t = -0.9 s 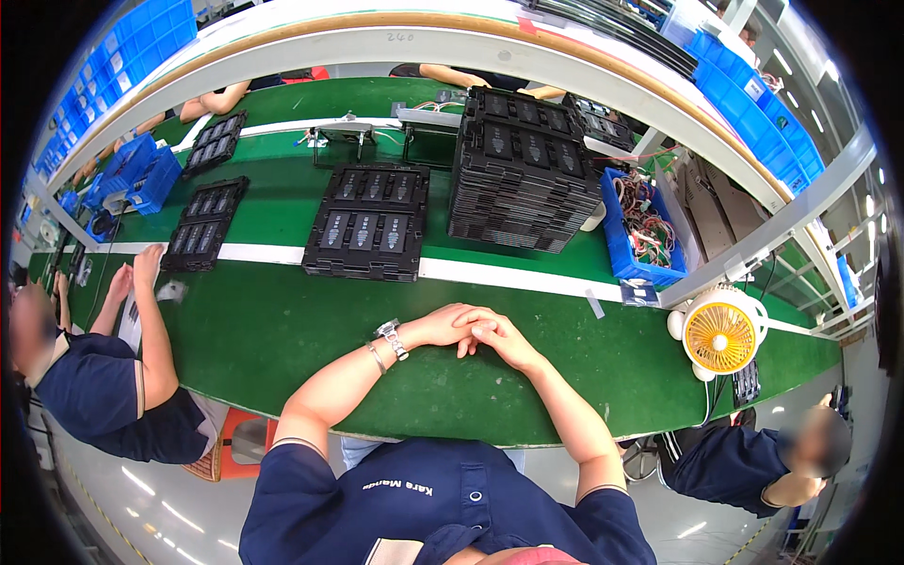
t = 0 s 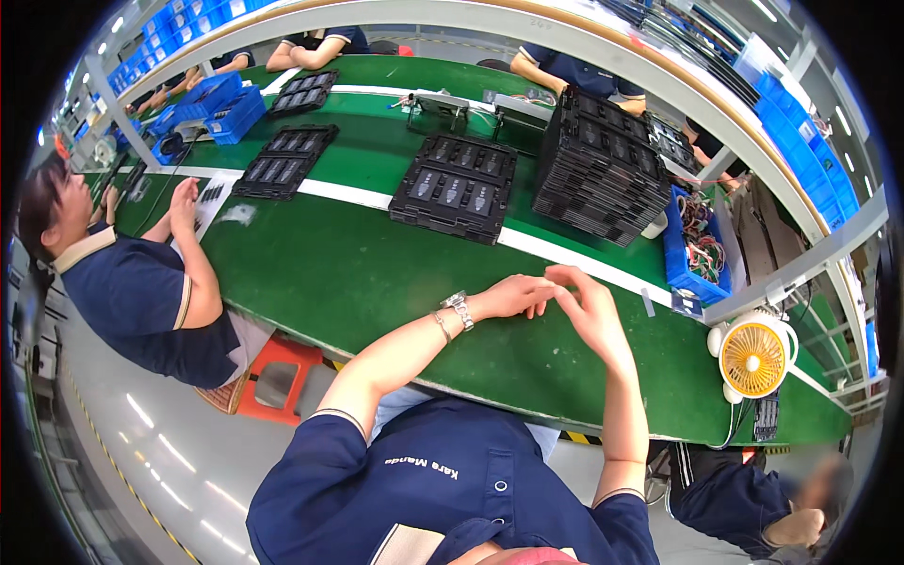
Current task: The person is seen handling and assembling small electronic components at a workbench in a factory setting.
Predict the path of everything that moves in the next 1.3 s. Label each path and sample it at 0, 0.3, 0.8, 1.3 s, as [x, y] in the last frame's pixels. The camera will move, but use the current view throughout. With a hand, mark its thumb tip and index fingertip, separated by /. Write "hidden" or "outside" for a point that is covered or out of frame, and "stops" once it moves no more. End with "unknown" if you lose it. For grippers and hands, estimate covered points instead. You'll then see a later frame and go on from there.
left hand: [550, 293]/[548, 302] [547, 296]/[553, 293] [547, 301]/[551, 295] [552, 312]/[554, 306]
right hand: [553, 292]/[546, 273] [703, 538]/[715, 476] unknown

